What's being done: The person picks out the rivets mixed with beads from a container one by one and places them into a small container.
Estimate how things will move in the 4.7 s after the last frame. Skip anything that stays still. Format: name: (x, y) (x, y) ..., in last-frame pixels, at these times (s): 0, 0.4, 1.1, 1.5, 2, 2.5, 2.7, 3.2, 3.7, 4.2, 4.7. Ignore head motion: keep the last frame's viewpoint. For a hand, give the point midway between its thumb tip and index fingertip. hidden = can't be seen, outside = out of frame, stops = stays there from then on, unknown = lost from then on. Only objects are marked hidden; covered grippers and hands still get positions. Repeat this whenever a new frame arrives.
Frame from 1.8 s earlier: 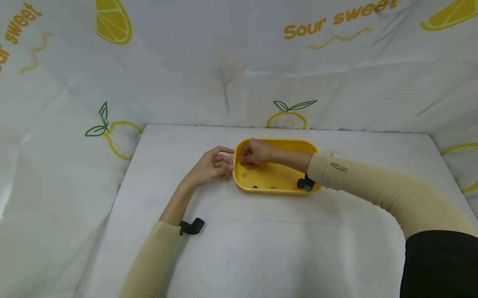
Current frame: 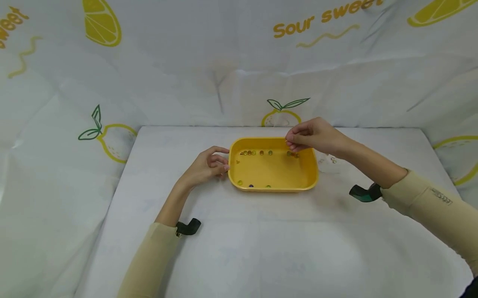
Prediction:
small metal rivet: (287, 139) (310, 138) (335, 146) hidden hidden hidden hidden hidden hidden hidden hidden
right hand: (294, 140) (318, 139) (343, 144) (341, 142) (325, 138) (303, 137) (297, 137) (276, 140) (259, 144) (248, 156) (243, 161)

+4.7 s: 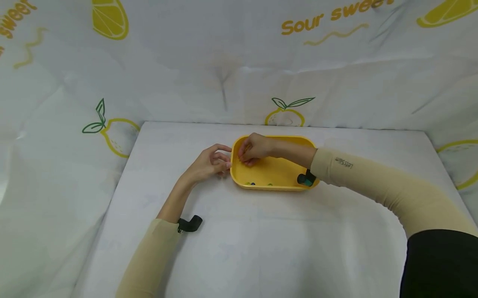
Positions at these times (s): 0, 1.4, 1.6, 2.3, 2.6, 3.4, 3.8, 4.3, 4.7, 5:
right hand: (246, 159) (248, 163) (248, 162) (246, 163) (246, 163) (249, 163) (251, 170) (255, 170) (253, 169) (253, 164)

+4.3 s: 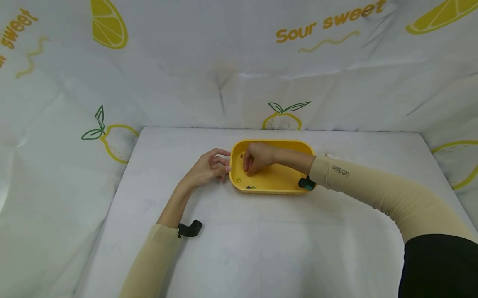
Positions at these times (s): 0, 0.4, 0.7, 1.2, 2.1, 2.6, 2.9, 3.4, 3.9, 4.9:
small metal rivet: hidden (245, 172) (244, 168) (259, 156) (314, 143) (329, 148) (331, 150) hidden hidden hidden
right hand: (253, 173) (251, 172) (251, 168) (266, 156) (324, 146) (337, 148) (339, 149) (326, 144) (291, 142) (251, 154)

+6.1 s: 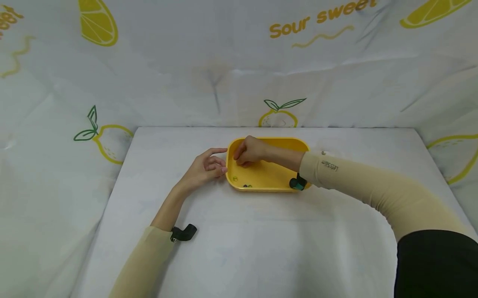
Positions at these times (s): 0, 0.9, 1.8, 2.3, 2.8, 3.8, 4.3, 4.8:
small metal rivet: hidden hidden hidden hidden (239, 169) (245, 156) (274, 141) (309, 135)
right hand: (242, 162) (244, 163) (247, 166) (245, 167) (246, 168) (252, 157) (281, 142) (318, 136)

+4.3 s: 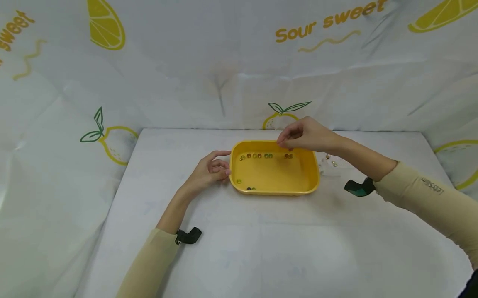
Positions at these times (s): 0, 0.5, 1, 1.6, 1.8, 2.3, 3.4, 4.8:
small metal rivet: (279, 144) (314, 138) (334, 145) (333, 146) hidden hidden hidden hidden
right hand: (286, 145) (322, 139) (342, 147) (343, 148) (336, 145) (301, 144) (252, 153) (248, 164)

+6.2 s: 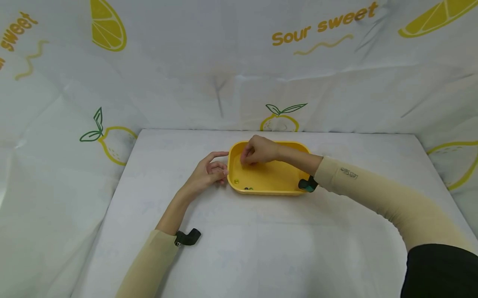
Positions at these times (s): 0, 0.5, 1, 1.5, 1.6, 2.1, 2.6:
small metal rivet: (242, 164) (248, 154) (265, 143) (294, 141) (302, 141) (326, 147) (327, 150)
right hand: (249, 163) (255, 154) (273, 145) (302, 142) (309, 142) (334, 148) (336, 151)

